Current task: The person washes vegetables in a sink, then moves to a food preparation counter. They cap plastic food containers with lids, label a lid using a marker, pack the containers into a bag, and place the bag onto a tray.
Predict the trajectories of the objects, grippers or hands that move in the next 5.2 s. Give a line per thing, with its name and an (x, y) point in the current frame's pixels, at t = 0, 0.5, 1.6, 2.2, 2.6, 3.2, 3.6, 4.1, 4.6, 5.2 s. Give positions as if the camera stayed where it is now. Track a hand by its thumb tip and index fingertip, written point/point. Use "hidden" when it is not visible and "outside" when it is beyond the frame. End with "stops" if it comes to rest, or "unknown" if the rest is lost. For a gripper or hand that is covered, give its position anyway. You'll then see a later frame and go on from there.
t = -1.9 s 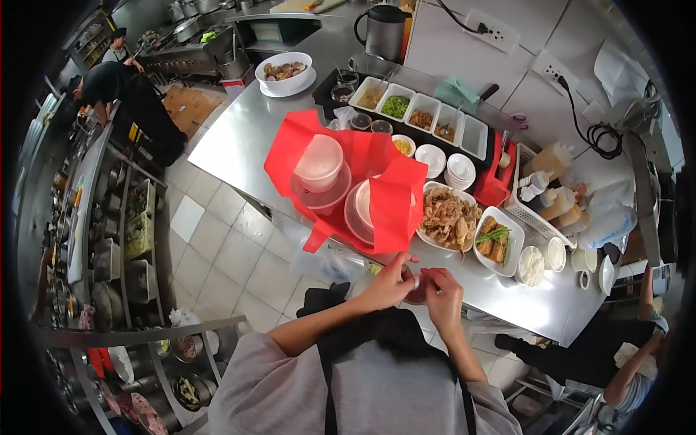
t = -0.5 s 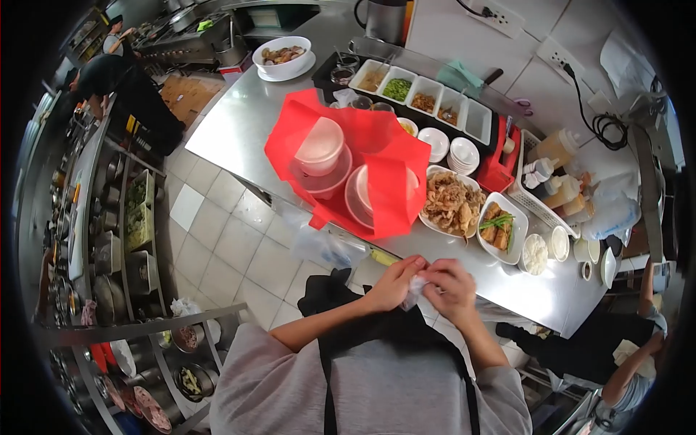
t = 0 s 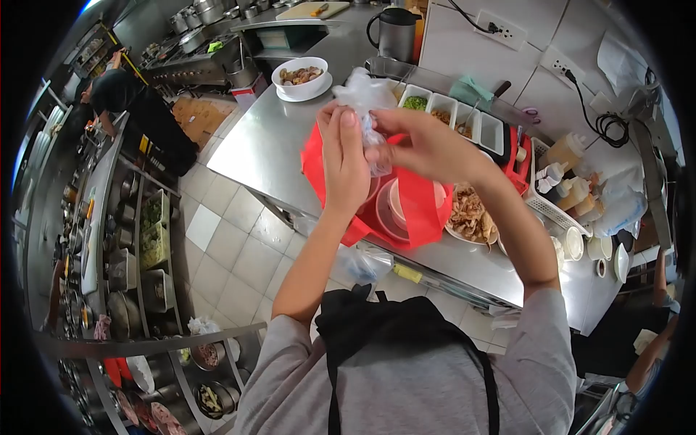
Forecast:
red carrier bag: (378, 196) (376, 173) (388, 183) (393, 176) (382, 173) (382, 176) (362, 174) (375, 186) (375, 187) (382, 193)
white lidded food container: (573, 244) (573, 244) (573, 244) (573, 244) (573, 244) (585, 167) (380, 159) (377, 179) (376, 176) (388, 189)
left hand: (354, 120)/(358, 111) (329, 123)/(325, 127) (355, 171)/(344, 152) (334, 156)/(335, 156) (328, 130)/(324, 126) (353, 151)/(344, 153) (308, 125)/(315, 135) (360, 179)/(349, 161) (342, 147)/(343, 141) (384, 209)/(356, 189)
right hand: (379, 160)/(363, 120) (368, 154)/(367, 159) (403, 190)/(398, 189) (558, 168)/(554, 165) (580, 250)/(576, 253) (614, 184)/(611, 173) (396, 143)/(395, 142) (390, 165)/(389, 162) (451, 236)/(444, 227) (407, 223)/(420, 191)

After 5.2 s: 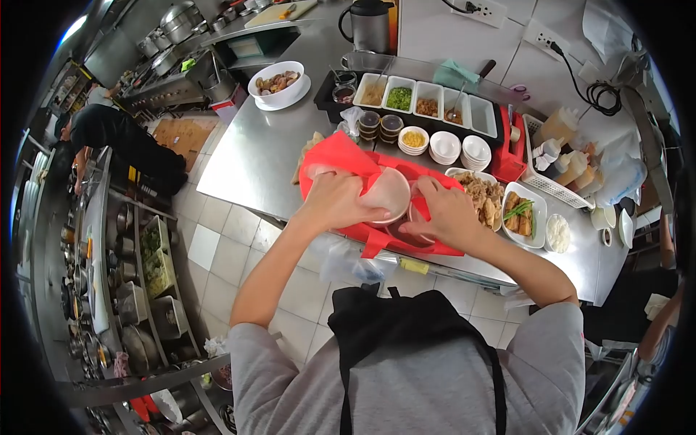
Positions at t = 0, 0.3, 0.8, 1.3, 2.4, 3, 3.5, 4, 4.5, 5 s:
red carrier bag: (378, 198) (394, 204) (372, 215) (351, 204) hidden hidden (676, 259) (664, 210) (644, 183) (645, 181)
white lidded food container: (385, 196) (383, 191) (379, 200) (361, 193) hidden hidden hidden (670, 203) (648, 176) (647, 173)
left hand: (383, 217)/(352, 198) (341, 149)/(335, 150) (279, 124)/(293, 132) (254, 154)/(277, 166) unknown
right hand: (410, 227)/(419, 193) (486, 222)/(484, 211) (492, 165)/(497, 159) (474, 207)/(467, 205) unknown

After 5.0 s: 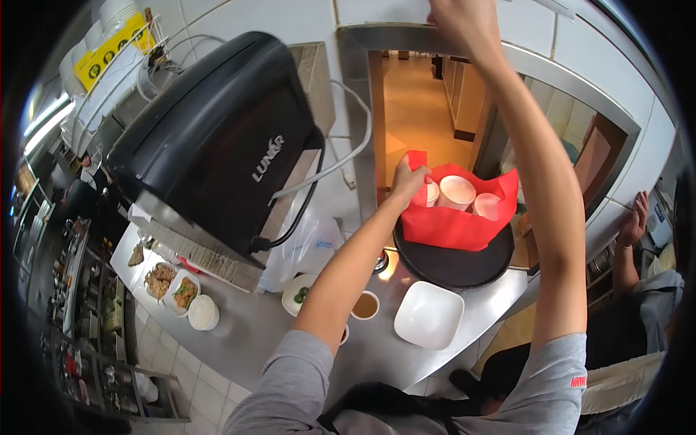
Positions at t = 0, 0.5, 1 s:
left hand: (427, 169)/(421, 157) (408, 171)/(398, 149) (418, 167)/(401, 135)
right hand: outside (457, 181)/(454, 180) (449, 170)/(449, 168)

